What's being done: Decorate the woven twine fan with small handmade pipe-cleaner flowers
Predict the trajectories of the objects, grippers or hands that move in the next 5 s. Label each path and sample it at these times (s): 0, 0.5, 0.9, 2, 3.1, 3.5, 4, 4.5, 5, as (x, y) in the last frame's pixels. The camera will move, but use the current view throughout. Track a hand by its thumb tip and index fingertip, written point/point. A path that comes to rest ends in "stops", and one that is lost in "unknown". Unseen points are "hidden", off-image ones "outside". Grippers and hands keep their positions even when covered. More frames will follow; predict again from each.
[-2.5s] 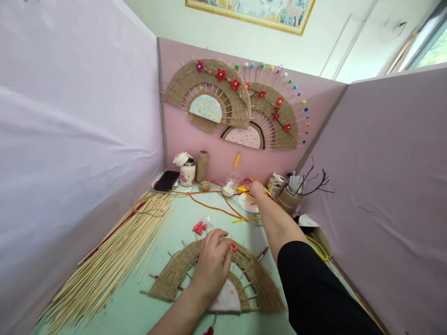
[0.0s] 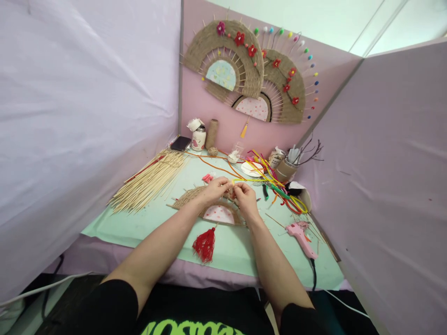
small plastic bag of yellow clay: (231, 184) (235, 184) (231, 183) (233, 185) (231, 187) (231, 186) (216, 183) (200, 180) (200, 180)
left hand: (234, 184)/(230, 189) (234, 182)/(230, 187) (229, 186)/(226, 190) (228, 187)/(236, 180) (225, 189)/(234, 181) (224, 190)/(234, 181) (219, 182)/(214, 171) (233, 180)/(232, 181) (229, 175)/(225, 181)
right hand: (233, 186)/(233, 189) (236, 182)/(236, 187) (238, 184)/(239, 190) (235, 186)/(231, 183) (234, 186)/(234, 188) (235, 185)/(234, 188) (237, 183)/(235, 181) (239, 185)/(235, 175) (240, 184)/(235, 181)

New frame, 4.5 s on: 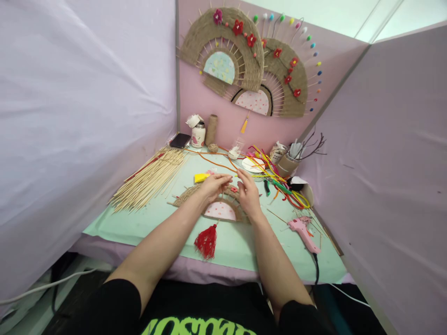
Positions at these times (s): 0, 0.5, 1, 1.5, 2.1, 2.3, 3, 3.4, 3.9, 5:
small ball of yellow clay: (233, 178) (229, 179) (225, 179) (217, 176) (216, 178) (217, 179) (221, 181) (224, 182) (223, 179) (239, 182)
left hand: (233, 176)/(232, 178) (230, 171)/(225, 178) (227, 175)/(228, 173) (221, 174)/(225, 167) (216, 169)/(222, 164) (213, 166)/(224, 164) (203, 160)/(223, 163) (205, 160)/(226, 164) (204, 160)/(226, 163) (201, 159)/(218, 162)
right hand: (240, 181)/(235, 171) (241, 180)/(236, 178) (238, 182)/(233, 179) (236, 183)/(231, 180) (233, 184)/(228, 178) (223, 187)/(224, 173) (214, 193)/(216, 176) (218, 190)/(220, 174) (221, 188)/(222, 174) (240, 183)/(235, 180)

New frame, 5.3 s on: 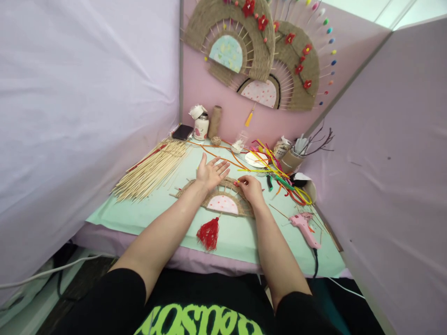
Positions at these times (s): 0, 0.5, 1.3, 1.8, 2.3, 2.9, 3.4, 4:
left hand: (204, 152)/(219, 156) (204, 152)/(219, 157) (205, 153)/(219, 157) (206, 153)/(219, 157) (224, 163)/(227, 165) (232, 184)/(239, 186) (229, 184)/(236, 183) (230, 184)/(236, 183)

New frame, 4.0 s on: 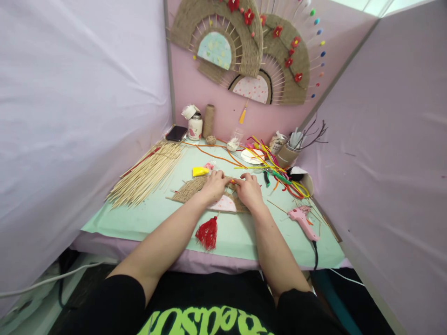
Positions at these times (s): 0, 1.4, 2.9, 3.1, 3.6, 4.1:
left hand: (226, 183)/(233, 181) (223, 183)/(230, 179) (210, 165)/(215, 160) (205, 163)/(201, 153) (205, 171)/(202, 164) unknown
right hand: (239, 184)/(233, 180) (237, 186)/(231, 181) (247, 179)/(239, 172) (258, 174)/(252, 164) (264, 171)/(258, 164) (263, 168)/(258, 164)

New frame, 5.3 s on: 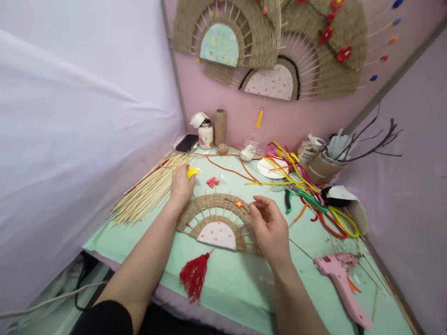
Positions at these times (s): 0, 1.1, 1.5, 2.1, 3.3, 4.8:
small plastic bag of yellow clay: (193, 172) (188, 181) stops
small plastic bag of pink clay: (213, 181) (229, 211) (229, 213) (226, 210) (225, 215) (226, 214)
left hand: (196, 178)/(192, 167) (230, 223)/(233, 212) (227, 225)/(229, 216) (220, 224)/(220, 214) (220, 229)/(222, 223) (221, 228)/(220, 222)
right hand: (251, 206)/(252, 199) (241, 221)/(241, 215) (240, 222)/(230, 222) (239, 225)/(233, 227) (227, 230)/(230, 238) (222, 231)/(222, 225)

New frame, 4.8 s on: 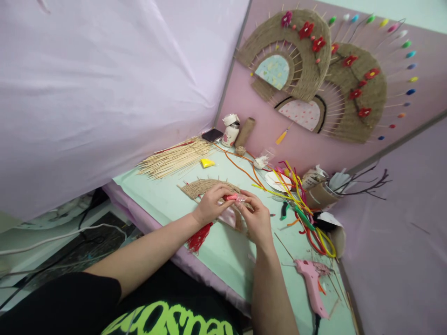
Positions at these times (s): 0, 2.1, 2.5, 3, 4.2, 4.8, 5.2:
small plastic bag of pink clay: (234, 197) (236, 198) (229, 186) (227, 170) stops
small piece of pink clay: hidden hidden (255, 193) (259, 194) (244, 195) (242, 199) (236, 189)
left hand: (235, 200)/(235, 196) (235, 199)/(237, 196) (231, 185)/(231, 183) (229, 168)/(230, 168) (244, 195)/(241, 193) (246, 200)/(242, 198) (237, 190)/(238, 188)
right hand: (236, 201)/(236, 199) (240, 201)/(236, 202) (254, 194)/(252, 197) (265, 193)/(259, 192) (243, 197)/(243, 193) (243, 201)/(242, 203) (261, 197)/(262, 198)

